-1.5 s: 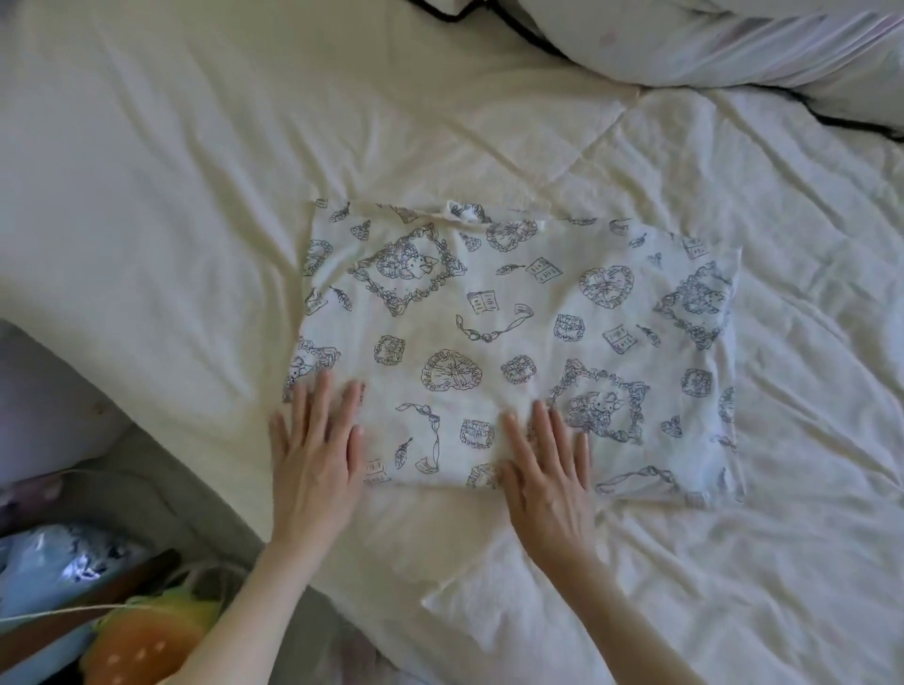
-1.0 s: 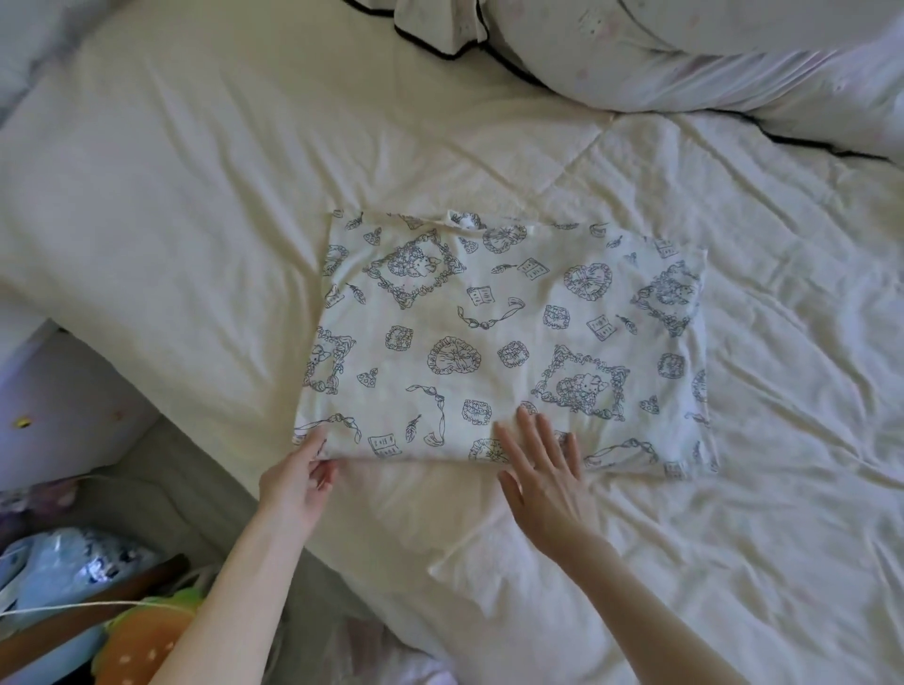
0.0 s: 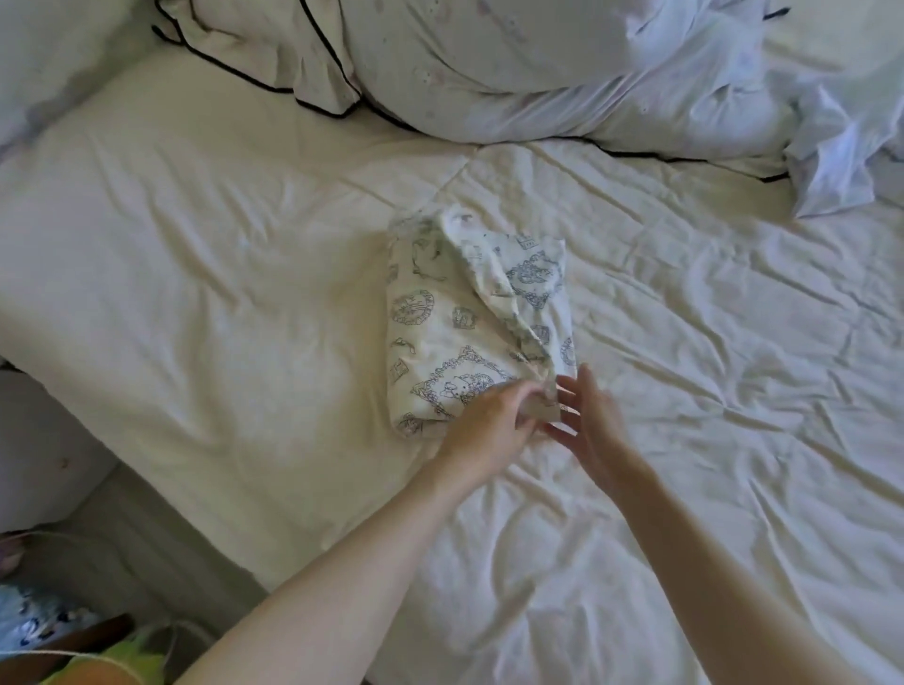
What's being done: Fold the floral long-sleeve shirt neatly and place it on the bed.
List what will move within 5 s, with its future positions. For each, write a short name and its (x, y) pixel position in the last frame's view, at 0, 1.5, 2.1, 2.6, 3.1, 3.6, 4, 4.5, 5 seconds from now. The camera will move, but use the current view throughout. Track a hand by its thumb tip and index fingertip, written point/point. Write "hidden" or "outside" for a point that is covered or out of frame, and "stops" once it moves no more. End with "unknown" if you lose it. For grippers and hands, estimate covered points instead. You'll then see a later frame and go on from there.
floral patterned long-sleeve shirt: (477, 325) (493, 365) (481, 497) (474, 474) (476, 466) (487, 514) outside hidden hidden
left hand: (539, 410)/(543, 387) (409, 467)/(428, 430) (402, 518)/(406, 497) (405, 484)/(389, 499) (406, 460)/(395, 457) (385, 499)/(380, 489) (423, 608)/(426, 563) unknown
right hand: (575, 365)/(543, 380) (572, 460)/(572, 462) (602, 519)/(613, 541) (488, 498)/(497, 449) (540, 457)/(548, 457) (581, 499)/(578, 495) outside unknown

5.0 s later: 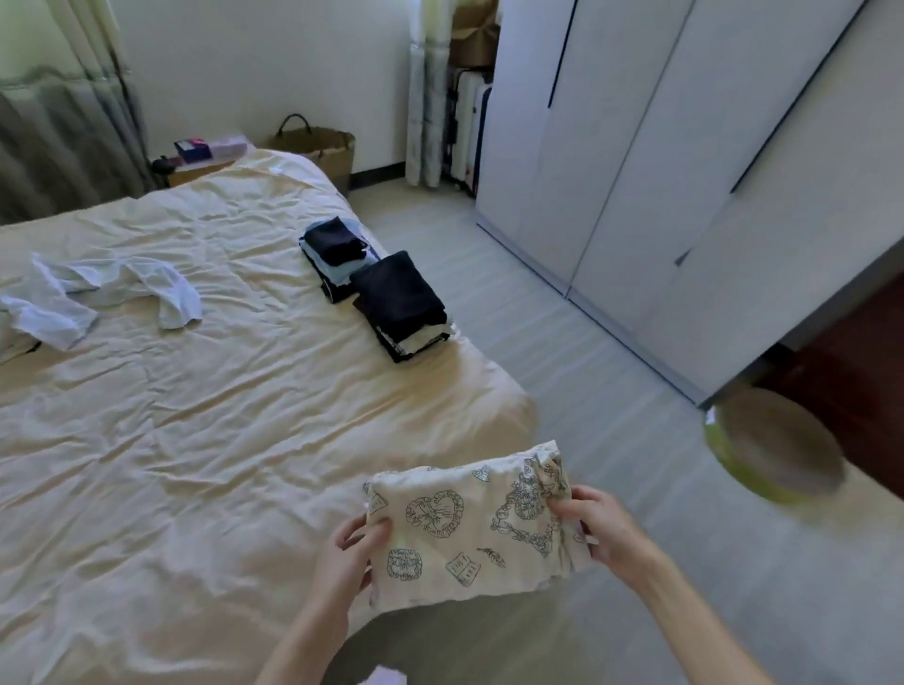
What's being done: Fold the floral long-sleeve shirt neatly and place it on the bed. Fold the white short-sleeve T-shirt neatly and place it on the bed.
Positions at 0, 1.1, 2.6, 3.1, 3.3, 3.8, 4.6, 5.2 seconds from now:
floral patterned long-sleeve shirt: (473, 527) (592, 221) (337, 235) stops
left hand: (389, 529)/(389, 518) (561, 231)/(556, 228) (344, 250)/(347, 250) (347, 214)/(338, 230) (368, 186)/(358, 208) (543, 238)/(529, 275) (616, 457)/(596, 493) outside
right hand: (546, 507)/(540, 497) (616, 205)/(612, 204) (321, 221)/(321, 225) (320, 190)/(301, 191) (341, 177)/(313, 173) (488, 236)/(460, 239) (527, 418)/(493, 431) (443, 594)/(391, 591)

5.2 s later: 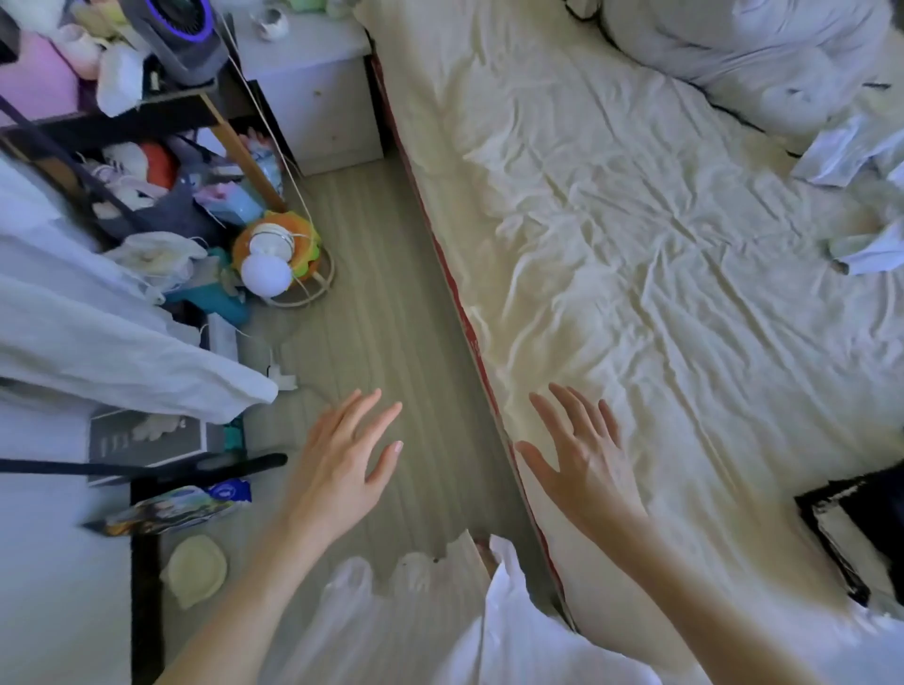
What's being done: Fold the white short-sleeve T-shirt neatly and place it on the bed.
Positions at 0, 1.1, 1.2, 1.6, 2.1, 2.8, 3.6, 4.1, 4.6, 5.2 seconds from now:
white T-shirt with bear print: (869, 184) (869, 184) (869, 184) (869, 184) (886, 181) (843, 116) (773, 4) outside (794, 29) (760, 111)
left hand: (404, 431)/(394, 415) (601, 114)/(617, 107) (626, 120)/(643, 113) (665, 184)/(691, 158) (658, 200)/(688, 164) (667, 157)/(683, 141) outside outside (743, 1)/outside outside
right hand: (521, 442)/(536, 396) (686, 141)/(711, 137) (705, 145)/(729, 143) (744, 184)/(763, 191) (812, 161)/(815, 168) (775, 115)/(768, 126) outside outside outside outside

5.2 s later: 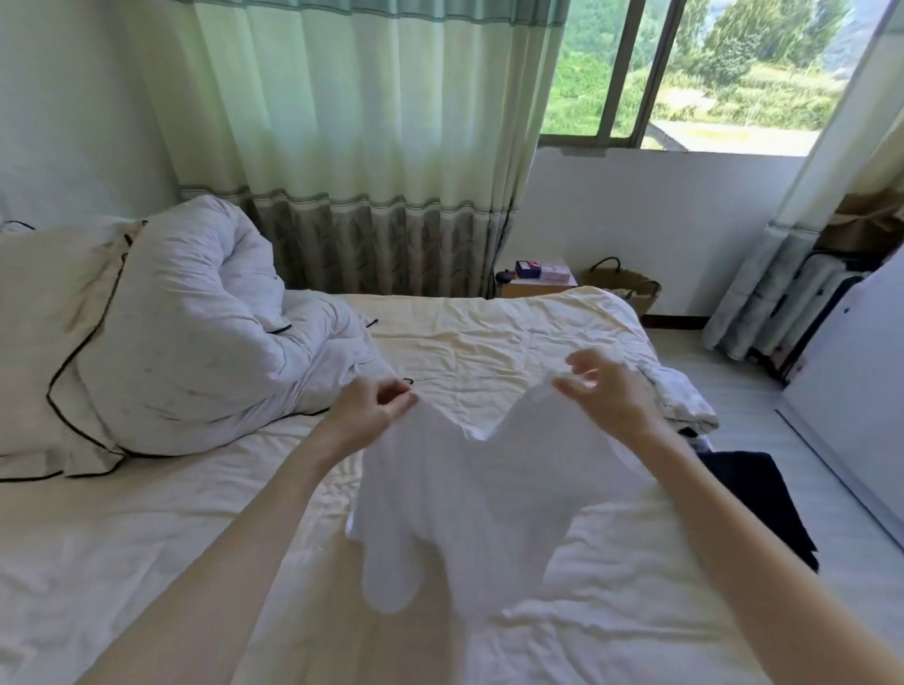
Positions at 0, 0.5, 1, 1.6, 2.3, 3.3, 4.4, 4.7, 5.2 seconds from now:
white T-shirt with bear print: (473, 487) (392, 498) (435, 472) (429, 460) (381, 572) (396, 547) (402, 488) (406, 481) (401, 468)
left hand: (414, 395)/(416, 402) (416, 368)/(416, 372) (348, 442)/(319, 452) (312, 362)/(315, 366) (287, 589)/(290, 589) (394, 562)/(392, 562) (336, 385)/(313, 387) (294, 381)/(287, 364) (275, 336)/(275, 342)
right hand: (551, 379)/(560, 363) (432, 404)/(431, 401) (521, 343)/(511, 342) (549, 354)/(544, 355) (439, 518)/(432, 521) (403, 591)/(412, 556) (481, 324)/(478, 320) (487, 314)/(491, 316) (494, 302)/(500, 308)

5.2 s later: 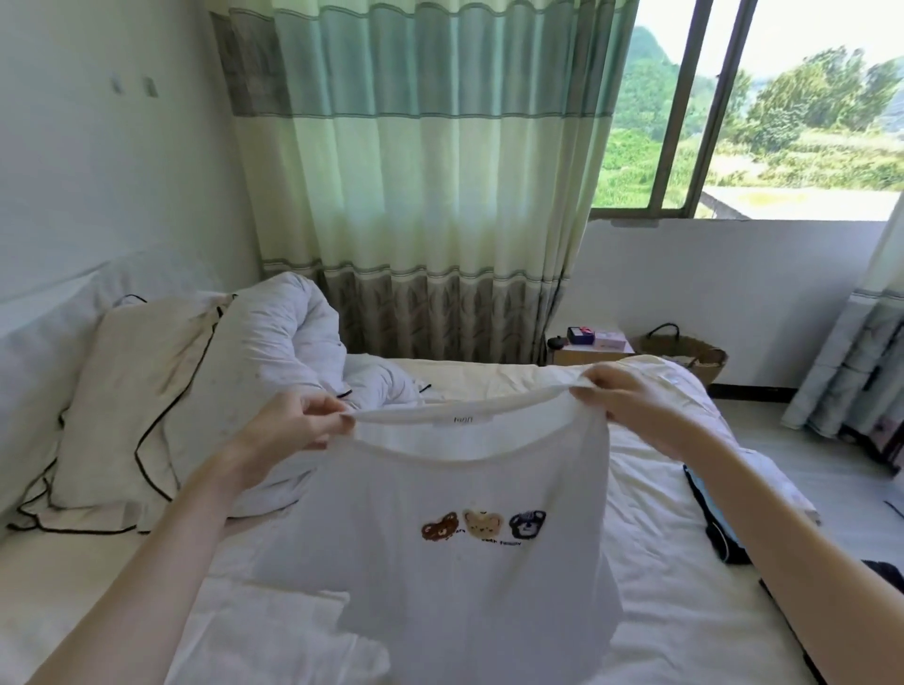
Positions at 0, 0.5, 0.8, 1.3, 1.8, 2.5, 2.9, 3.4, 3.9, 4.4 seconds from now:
white T-shirt with bear print: (473, 565) (426, 566) (432, 574) (426, 563) (428, 589) outside outside hidden outside outside
left hand: (355, 418)/(355, 425) (323, 428)/(317, 421) (325, 432)/(331, 430) (300, 367)/(303, 372) (321, 467)/(322, 469) (228, 571)/(220, 584) outside unknown
right hand: (567, 389)/(575, 396) (537, 400)/(549, 403) (538, 391)/(554, 404) (525, 415)/(529, 419) (563, 442)/(571, 468) (554, 561)/(537, 556) outside outside (453, 603)/(455, 605) (378, 524)/(383, 528)

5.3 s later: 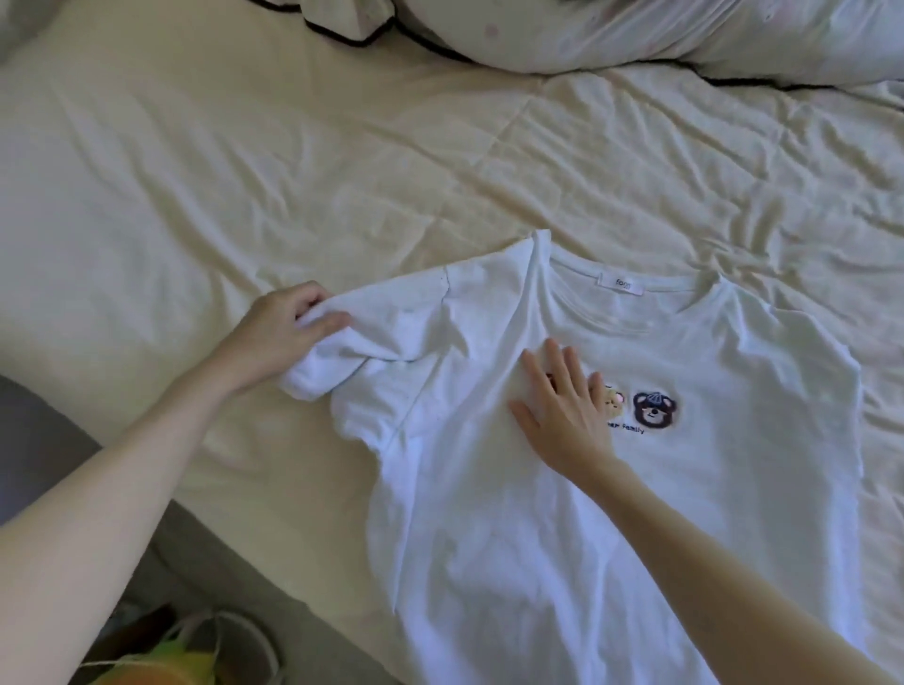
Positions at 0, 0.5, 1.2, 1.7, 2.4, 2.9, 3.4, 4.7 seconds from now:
white T-shirt with bear print: (621, 487) (566, 477) (550, 474) (596, 499) (597, 509) (599, 499) (603, 497) (614, 557)
left hand: (347, 317)/(333, 326) (247, 307)/(263, 313) (212, 295)/(191, 279) (296, 426)/(297, 386) (650, 529)/(638, 449) (653, 525)/(635, 447) (645, 523)/(638, 451) (402, 610)/(399, 598)
right hand: (517, 396)/(527, 349) (321, 456)/(353, 389) (261, 475)/(264, 428) (422, 536)/(428, 478) (823, 466)/(866, 493) outside outside outside

